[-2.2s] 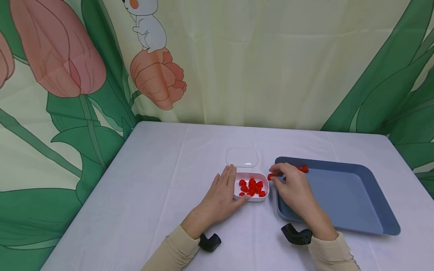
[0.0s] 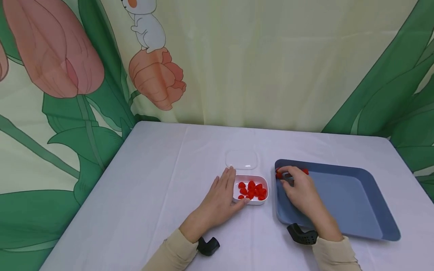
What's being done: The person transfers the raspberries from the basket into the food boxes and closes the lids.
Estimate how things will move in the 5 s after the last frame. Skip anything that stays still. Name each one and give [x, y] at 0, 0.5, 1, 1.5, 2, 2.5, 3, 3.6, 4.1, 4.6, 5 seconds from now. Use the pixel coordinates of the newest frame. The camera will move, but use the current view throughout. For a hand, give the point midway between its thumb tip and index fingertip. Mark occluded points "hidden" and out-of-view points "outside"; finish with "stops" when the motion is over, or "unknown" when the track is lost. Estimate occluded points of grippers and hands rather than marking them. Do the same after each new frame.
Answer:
red raspberry: [279, 176] [278, 179] [279, 183] [279, 183] [281, 182] [282, 178] [281, 174] [272, 175] [261, 178] [251, 183] [245, 184]
right hand: [283, 177] [283, 178] [280, 181] [281, 182] [283, 181] [284, 177] [283, 175] [274, 175] [262, 180] [252, 185] [247, 186]

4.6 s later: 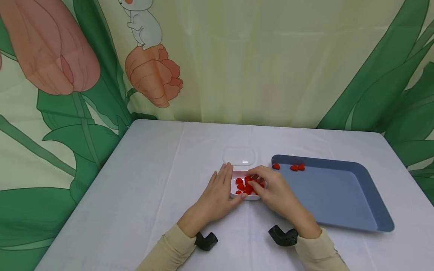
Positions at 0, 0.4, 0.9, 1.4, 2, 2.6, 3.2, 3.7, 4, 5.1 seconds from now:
red raspberry: [248, 179] [242, 180] [234, 187] stops
right hand: [249, 181] [245, 182] [244, 182] [253, 178] [270, 171] [275, 170] [276, 171] [276, 171] [277, 171] [280, 171]

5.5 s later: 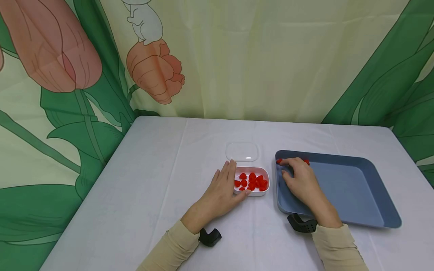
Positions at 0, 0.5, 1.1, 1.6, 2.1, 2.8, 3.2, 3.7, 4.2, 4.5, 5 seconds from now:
red raspberry: [279, 161] [279, 161] [279, 171] [279, 173] [279, 171] [282, 167] [281, 165] [278, 165] [264, 169] [259, 172] [257, 173]
right hand: [286, 168] [286, 167] [282, 168] [282, 171] [282, 171] [284, 167] [284, 165] [280, 165] [266, 171] [260, 173] [257, 175]

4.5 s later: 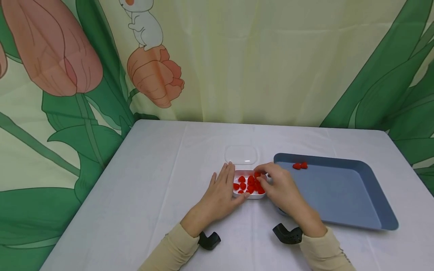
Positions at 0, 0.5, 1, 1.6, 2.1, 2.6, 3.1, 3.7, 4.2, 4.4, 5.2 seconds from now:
right hand: [258, 176] [255, 177] [256, 177] [267, 172] [283, 164] [292, 163] [297, 163] [298, 164] [297, 166] stops

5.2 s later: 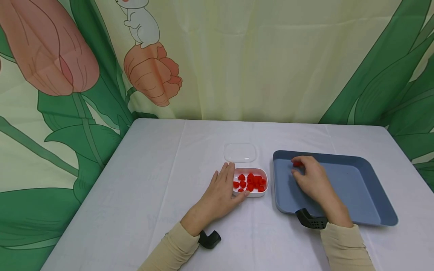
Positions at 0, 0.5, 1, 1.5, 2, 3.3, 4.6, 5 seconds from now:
red raspberry: [296, 163] [295, 165] [290, 168] [288, 170] [287, 170] [275, 166] [253, 175] [249, 176]
right hand: [296, 166] [297, 167] [296, 168] [291, 170] [289, 169] [276, 166] [254, 175] [250, 176]

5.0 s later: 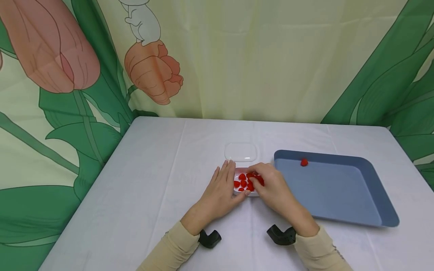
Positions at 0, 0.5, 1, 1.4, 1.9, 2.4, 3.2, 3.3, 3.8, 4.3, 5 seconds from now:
right hand: [250, 176] [247, 178] [247, 178] [254, 173] [266, 168] [268, 167] [280, 163] [283, 162] [295, 161] [304, 164] [302, 166]

